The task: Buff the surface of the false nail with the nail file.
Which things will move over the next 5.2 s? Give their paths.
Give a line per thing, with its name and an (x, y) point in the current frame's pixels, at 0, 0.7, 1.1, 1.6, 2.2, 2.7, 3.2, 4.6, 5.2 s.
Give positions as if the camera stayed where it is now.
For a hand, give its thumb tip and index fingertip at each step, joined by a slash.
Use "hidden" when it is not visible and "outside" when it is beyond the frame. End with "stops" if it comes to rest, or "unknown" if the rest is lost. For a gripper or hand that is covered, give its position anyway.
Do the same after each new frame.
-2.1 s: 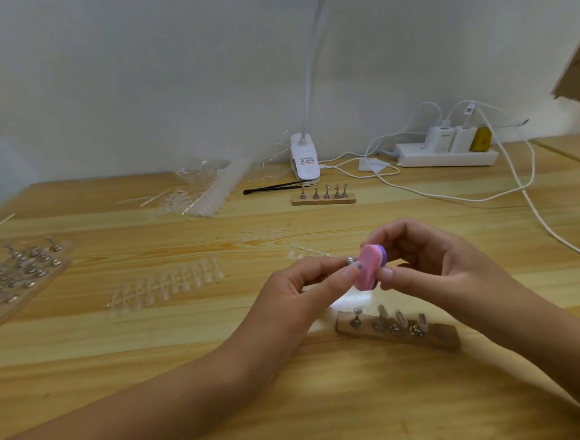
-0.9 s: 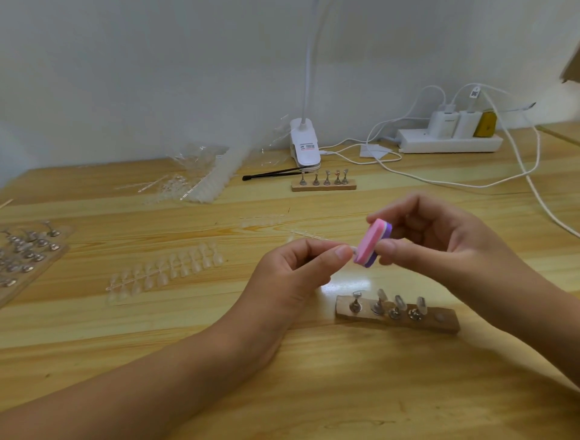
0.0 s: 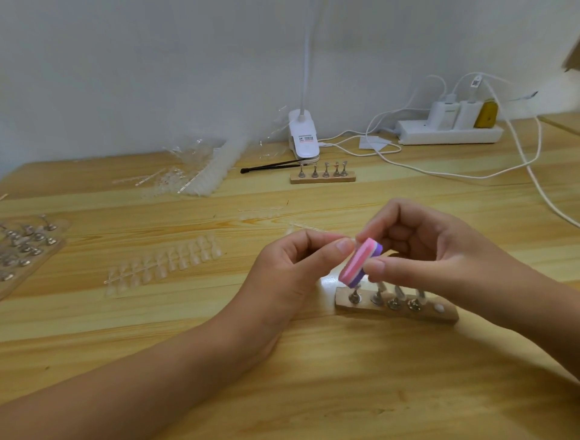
pink and purple nail buffer: (360, 262) (363, 254) (361, 242) (362, 255) (363, 245) (363, 261) (360, 262) (295, 346) (357, 232)
false nail on metal holder: (355, 243) (348, 240) (348, 238) (349, 243) (349, 243) hidden hidden (314, 218) (323, 220)
left hand: (355, 244)/(356, 244) (340, 240)/(354, 230) (347, 241)/(353, 243) (348, 249)/(352, 244) (345, 249)/(358, 244) (348, 246)/(361, 239) (345, 243)/(360, 241) (310, 213)/(323, 217) (318, 216)/(328, 222)
right hand: (365, 273)/(359, 249) (376, 259)/(349, 235) (378, 253)/(363, 224) (372, 260)/(369, 235) (376, 250)/(360, 229) (373, 261)/(362, 241) (369, 264)/(360, 241) (305, 350)/(313, 306) (361, 280)/(360, 205)

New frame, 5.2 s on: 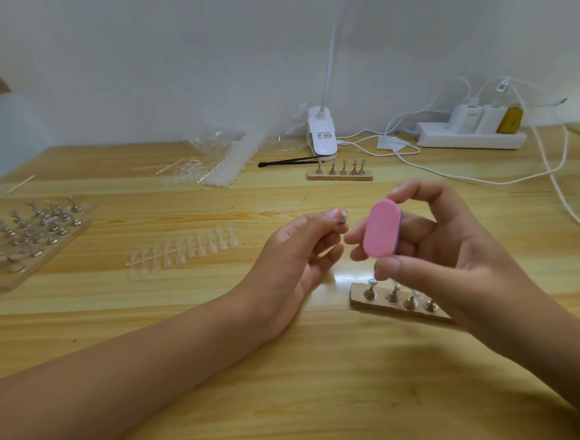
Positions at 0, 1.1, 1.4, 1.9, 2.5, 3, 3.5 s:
pink and purple nail buffer: (382, 229) (371, 247) (371, 242) (371, 244) (381, 230) (382, 245) (430, 240)
false nail on metal holder: (343, 217) (364, 229) (363, 229) (363, 228) (365, 232) (367, 237) (368, 242)
left hand: (338, 212)/(347, 219) (356, 229)/(370, 228) (355, 228)/(368, 229) (355, 231)/(370, 231) (367, 237)/(373, 226) (367, 238)/(374, 229) (370, 235)/(373, 219)
right hand: (384, 276)/(386, 203) (381, 252)/(378, 230) (382, 248)/(379, 226) (384, 251)/(383, 226) (394, 232)/(372, 210) (397, 244)/(368, 226) (406, 234)/(395, 205)

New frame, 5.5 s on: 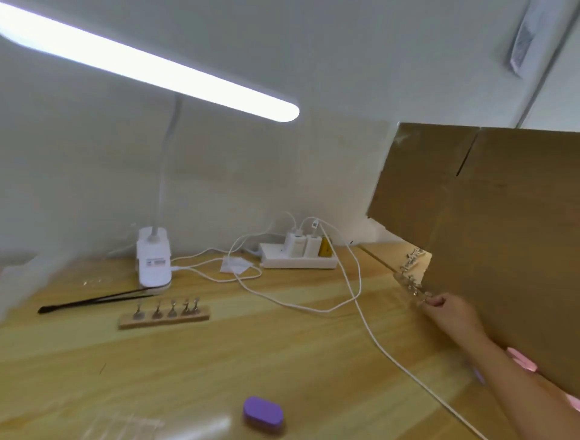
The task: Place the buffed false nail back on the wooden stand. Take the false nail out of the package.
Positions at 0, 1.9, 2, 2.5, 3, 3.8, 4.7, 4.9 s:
wooden nail stand with five holders: (164, 317) (164, 317) (164, 317) (154, 397) outside stops
short strip of clear false nails: (122, 427) (122, 427) (122, 427) (122, 427) (122, 427) (122, 427) (170, 398) (185, 389)

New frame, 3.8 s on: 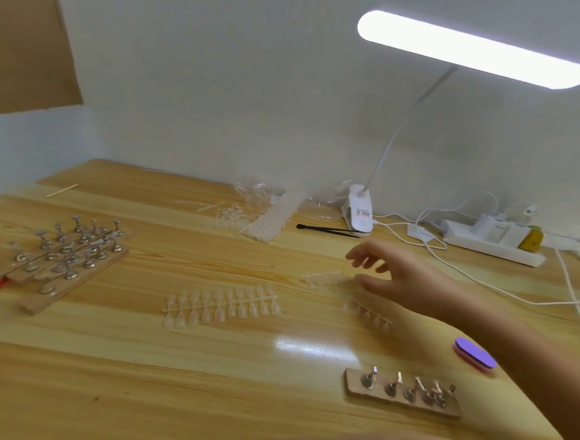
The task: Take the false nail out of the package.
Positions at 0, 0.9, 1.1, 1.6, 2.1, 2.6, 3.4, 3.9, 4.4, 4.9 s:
short strip of clear false nails: (370, 315) (442, 300) (466, 295) (459, 312) (445, 323) (472, 347) (498, 373) (517, 394) (380, 282) (385, 284)
strip of small clear false nails: (324, 279) (324, 279) (327, 278) (333, 277) hidden hidden (301, 248) stops
clear false nail: hidden hidden hidden hidden hidden hidden hidden (491, 345) (457, 345) (377, 368)

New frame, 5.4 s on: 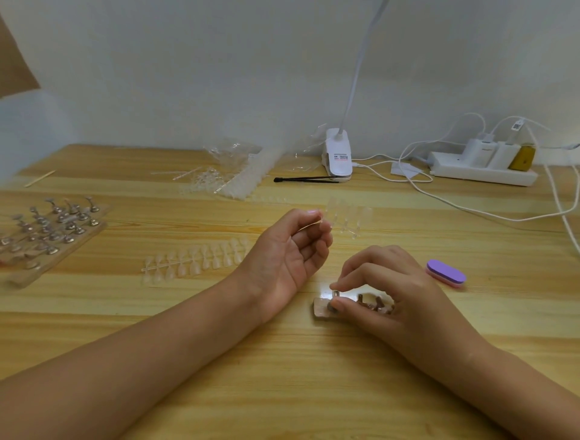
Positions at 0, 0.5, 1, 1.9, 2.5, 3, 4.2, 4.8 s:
short strip of clear false nails: (346, 218) (365, 235) (374, 248) (418, 292) (305, 111) (216, 147) hidden hidden
clear false nail: hidden hidden hidden (407, 238) (437, 217) hidden (377, 266) (362, 292)
left hand: (322, 212)/(323, 217) (353, 237)/(348, 238) (371, 250)/(356, 261) (384, 268)/(378, 272) (268, 122)/(269, 125) (195, 163)/(200, 148) (388, 269)/(390, 284) (341, 287)/(359, 263)
right hand: (333, 302)/(333, 292) (383, 237)/(383, 197) (376, 255)/(377, 254) (419, 249)/(399, 212) (472, 221)/(426, 203) unknown

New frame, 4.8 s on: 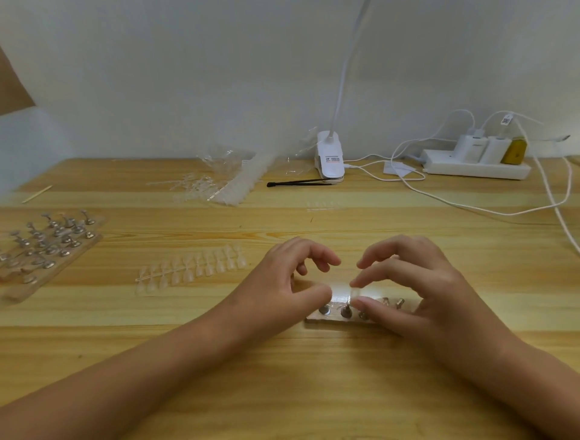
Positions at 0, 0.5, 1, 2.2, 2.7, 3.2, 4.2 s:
left hand: (329, 289)/(347, 264) (319, 272)/(343, 268) (324, 202)/(330, 199) unknown
right hand: (348, 303)/(353, 290) (342, 310)/(346, 301) (370, 300)/(362, 277) unknown

